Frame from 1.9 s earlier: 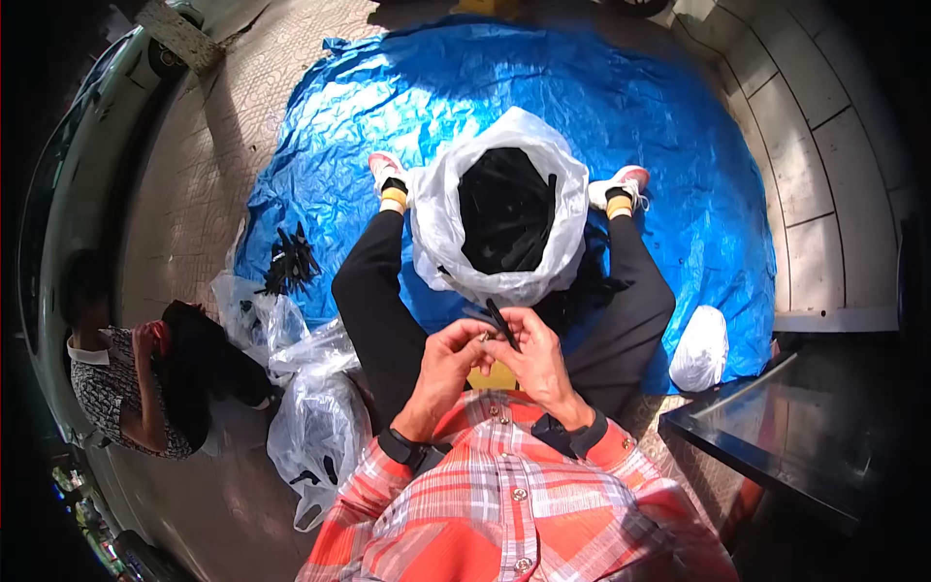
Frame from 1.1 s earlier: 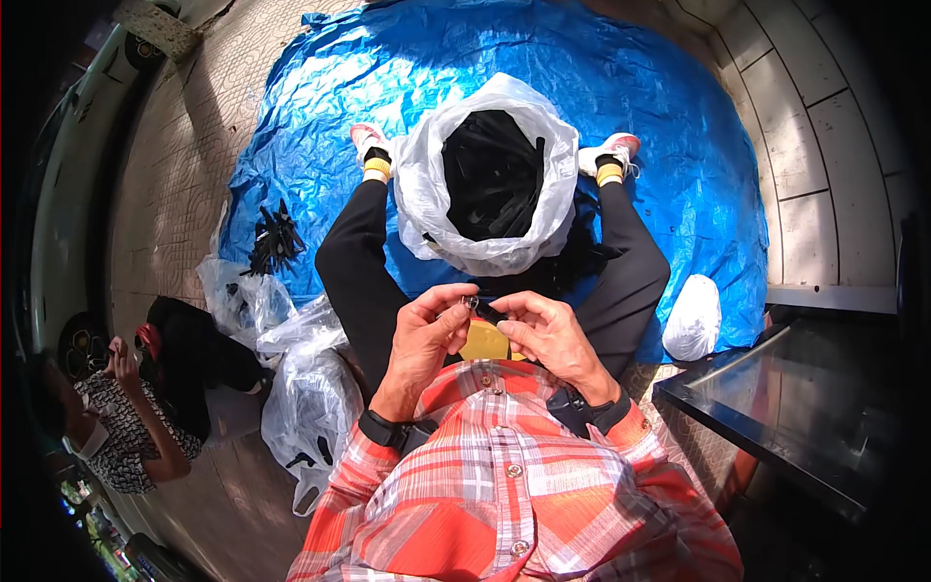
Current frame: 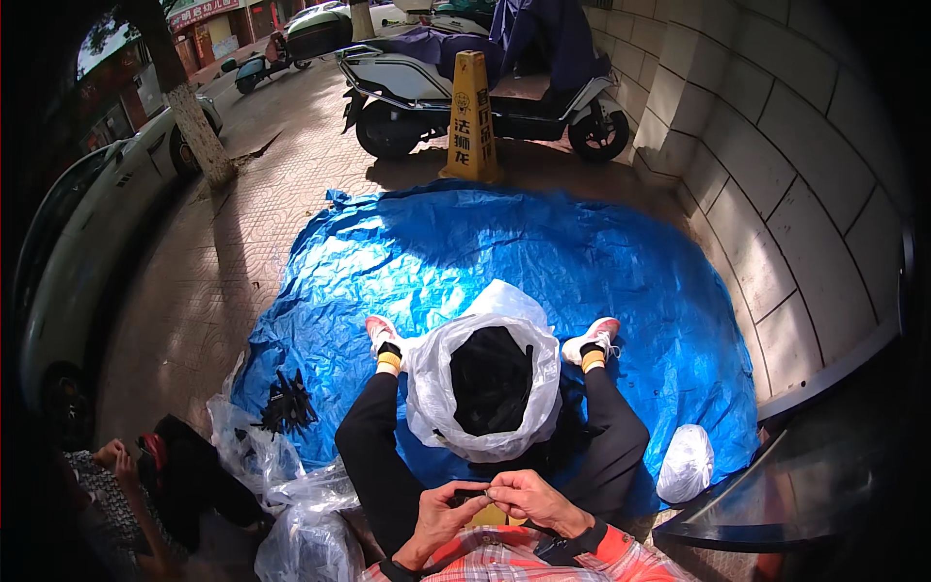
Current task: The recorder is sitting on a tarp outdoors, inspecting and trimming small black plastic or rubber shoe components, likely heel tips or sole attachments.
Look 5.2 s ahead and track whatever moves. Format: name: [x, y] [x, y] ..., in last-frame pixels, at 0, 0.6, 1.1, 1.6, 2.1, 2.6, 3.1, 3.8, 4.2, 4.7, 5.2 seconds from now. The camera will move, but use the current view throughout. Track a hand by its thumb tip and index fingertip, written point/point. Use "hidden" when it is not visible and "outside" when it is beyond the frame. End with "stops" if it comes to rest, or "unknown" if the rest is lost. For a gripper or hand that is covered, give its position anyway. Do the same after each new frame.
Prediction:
black plastic clip piece: [471, 493] [481, 487] [485, 477] [487, 487] [483, 493] [478, 492] [481, 481] [485, 497] [488, 500] [482, 513] [463, 499]
left hand: [486, 500]/[485, 488] [487, 492]/[483, 481] [480, 485]/[480, 473] [478, 491]/[484, 483] [478, 493]/[481, 487] [479, 492]/[481, 486] [469, 489]/[478, 476] [481, 499]/[488, 486] [470, 497]/[474, 482] [474, 510]/[476, 520] [476, 513]/[475, 496]
right hand: [491, 491]/[489, 498] [489, 477]/[493, 475] [495, 462]/[489, 478] [494, 478]/[491, 485] [491, 485]/[486, 488] [484, 488]/[483, 490] [483, 512]/[484, 491] [496, 504]/[501, 487] [499, 511]/[502, 502] [500, 517]/[499, 513] [487, 507]/[482, 505]

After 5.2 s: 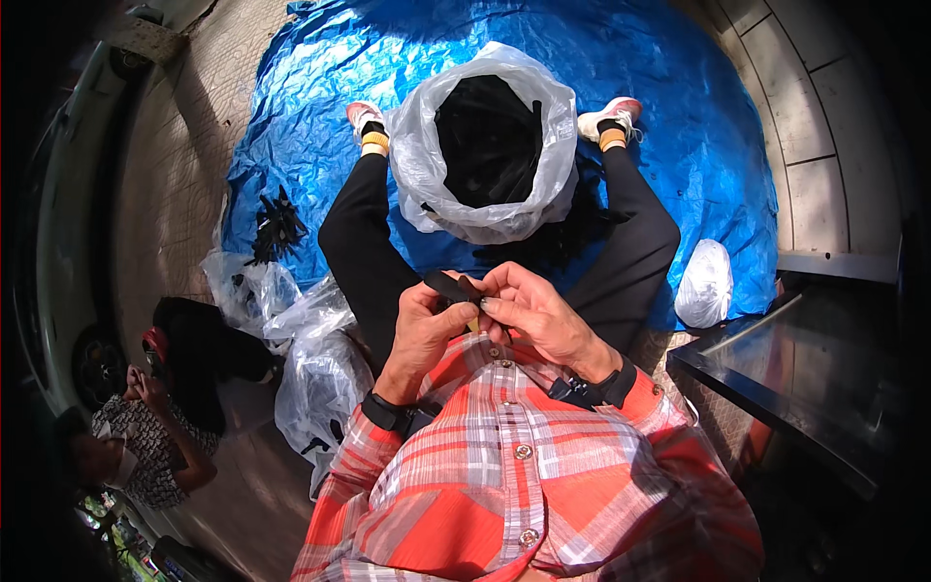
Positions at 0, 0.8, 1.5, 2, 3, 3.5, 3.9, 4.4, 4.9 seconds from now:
black plastic clip piece: hidden hidden hidden hidden hidden hidden [515, 180] [499, 284] [485, 295]
left hand: [473, 310]/[472, 286] [478, 309]/[479, 290] [480, 321]/[481, 303] [484, 293]/[487, 272] [433, 280]/[445, 272] [441, 268]/[460, 272] [425, 261]/[447, 238] [455, 276]/[464, 264] [460, 282]/[469, 269]
right hand: [489, 300]/[482, 298] [491, 281]/[486, 288] [475, 305]/[483, 308] [481, 275]/[501, 282] [569, 188]/[569, 173] [492, 154]/[486, 146] [508, 189]/[499, 158] [512, 296]/[505, 282] [503, 300]/[492, 292]

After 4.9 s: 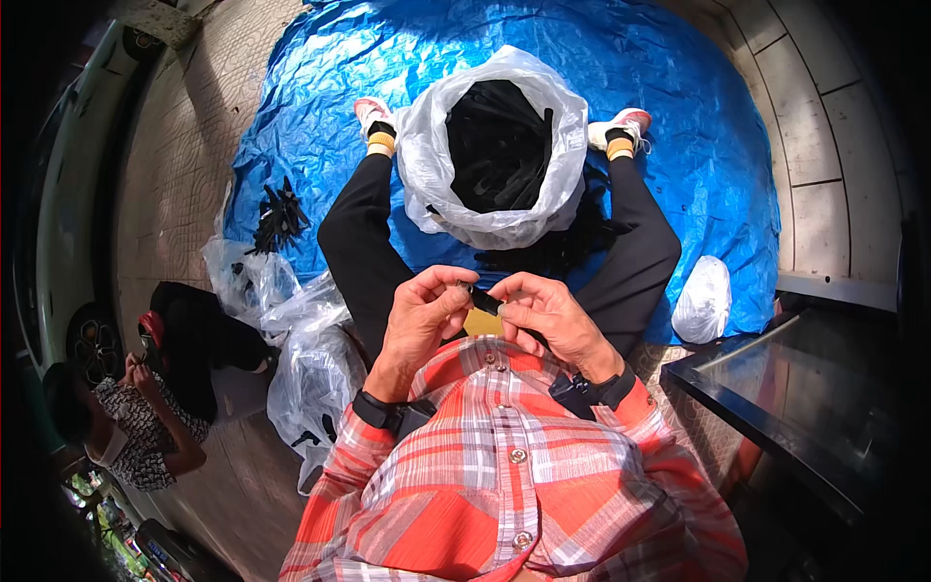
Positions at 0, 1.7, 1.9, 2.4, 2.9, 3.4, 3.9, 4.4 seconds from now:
black plastic clip piece: [487, 303] [496, 270] [493, 278] [492, 290] [492, 292] [494, 294] [468, 292] [477, 294]
small metal springs: [464, 288] hidden hidden hidden hidden hidden [448, 322] hidden
left hand: [463, 288]/[473, 276] [487, 288]/[480, 272] [477, 291]/[476, 280] [479, 290]/[486, 285] [483, 296]/[484, 290] [489, 297]/[492, 288] [469, 285]/[483, 275] [467, 298]/[477, 281]
right hand: [505, 309]/[494, 300] [489, 263]/[493, 273] [492, 266]/[489, 284] [499, 274]/[498, 290] [507, 273]/[499, 290] [501, 281]/[497, 292] [498, 323]/[490, 289] [499, 312]/[492, 290]

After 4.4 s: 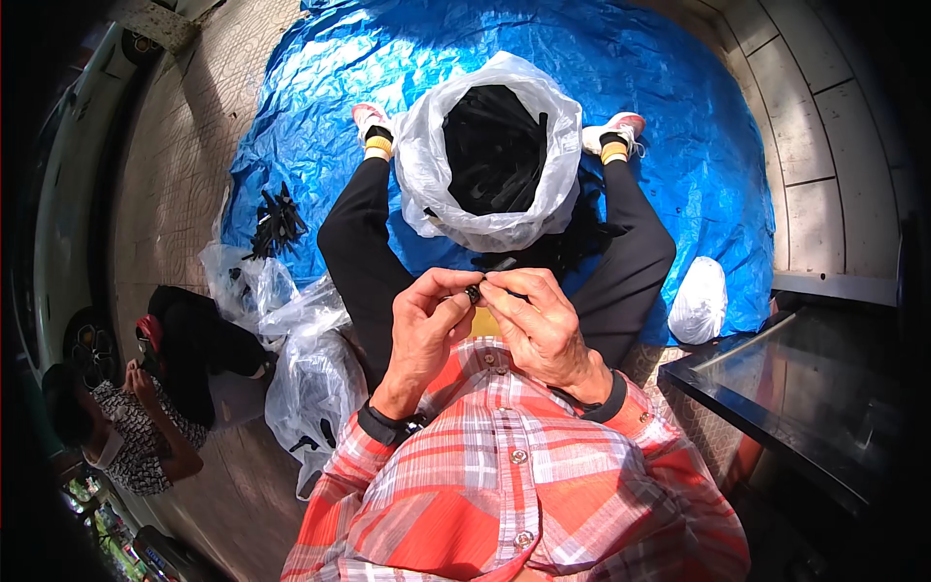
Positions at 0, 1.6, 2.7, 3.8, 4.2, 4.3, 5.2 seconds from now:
black plastic clip piece: [474, 292] [463, 292] [467, 301] [467, 297] [473, 289] [470, 293] [596, 236]
left hand: [465, 297]/[474, 280] [468, 324]/[471, 290] [491, 313]/[485, 297] [482, 314]/[483, 292] [483, 304]/[488, 286] [485, 311]/[490, 296] [461, 315]/[474, 307]
right hand: [496, 310]/[489, 288] [495, 305]/[487, 309] [497, 301]/[499, 287] [477, 302]/[492, 306] [484, 293]/[494, 289] [480, 297]/[494, 293] [597, 236]/[605, 229]

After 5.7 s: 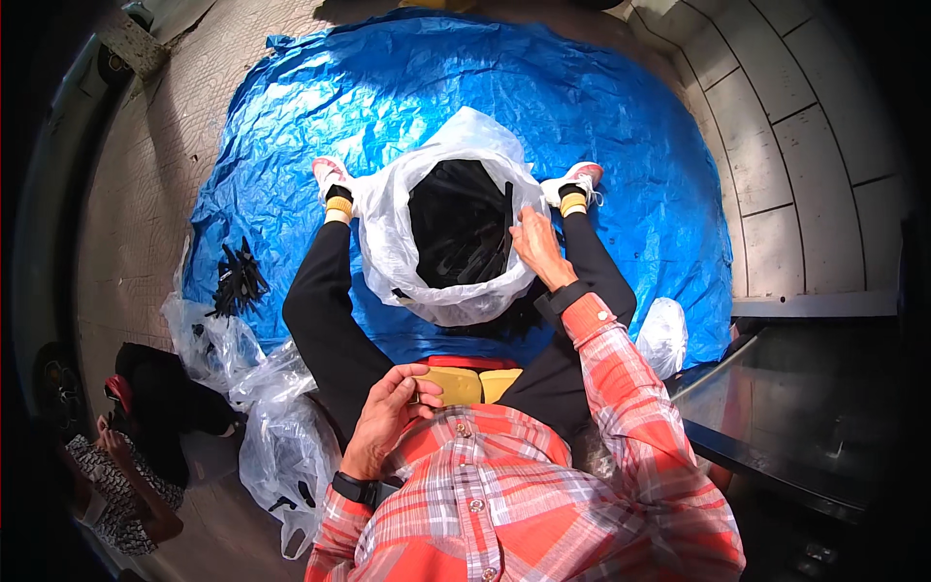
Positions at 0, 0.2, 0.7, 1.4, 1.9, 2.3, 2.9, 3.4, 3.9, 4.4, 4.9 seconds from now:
black plastic clip piece: hidden hidden [503, 283] [461, 377] [453, 384] [450, 393] [436, 391] [438, 408] [451, 375] [463, 370] [464, 374]
small metal springs: hidden hidden [430, 359] [412, 375] [417, 382] [417, 392] [421, 401] hidden hidden hidden hidden
left hand: [413, 379]/[427, 373] [419, 375]/[432, 374] [424, 364]/[429, 352] [426, 383]/[423, 356] [431, 391]/[429, 365] [430, 402]/[431, 376] [450, 410]/[450, 383] [454, 417]/[454, 391] [454, 389]/[447, 376] [460, 388]/[454, 372] [449, 376]/[448, 375]
right hand: [512, 230]/[517, 219] [505, 227]/[515, 216] [496, 297]/[487, 264] [481, 386]/[467, 370] [475, 392]/[461, 376] [474, 396]/[458, 386] [465, 400]/[461, 387] [470, 408]/[467, 420] [445, 393]/[458, 377] [466, 363]/[468, 368] [467, 366]/[463, 376]

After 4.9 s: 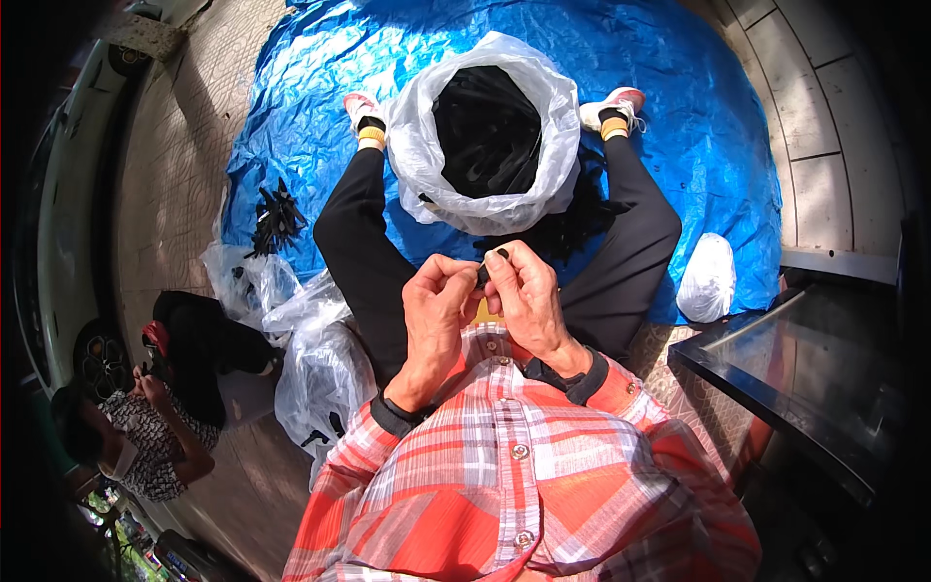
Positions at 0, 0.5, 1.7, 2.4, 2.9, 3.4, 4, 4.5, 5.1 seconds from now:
black plastic clip piece: [487, 269] [492, 273] [480, 293] [484, 287] [460, 289] [470, 290] [480, 290] [483, 281] hidden
left hand: [471, 271]/[471, 271] [476, 282]/[480, 275] [482, 294]/[482, 285] [469, 292]/[468, 263] [479, 303]/[480, 285] [489, 302]/[490, 281] [496, 314]/[489, 283] [477, 273]/[475, 284] [461, 279]/[471, 272]
right hand: [489, 257]/[487, 271] [498, 256]/[493, 275] [483, 299]/[493, 295] [501, 292]/[501, 299] [486, 288]/[478, 286] [502, 284]/[500, 285] [498, 288]/[493, 301] [490, 279]/[497, 290] [602, 208]/[608, 197]

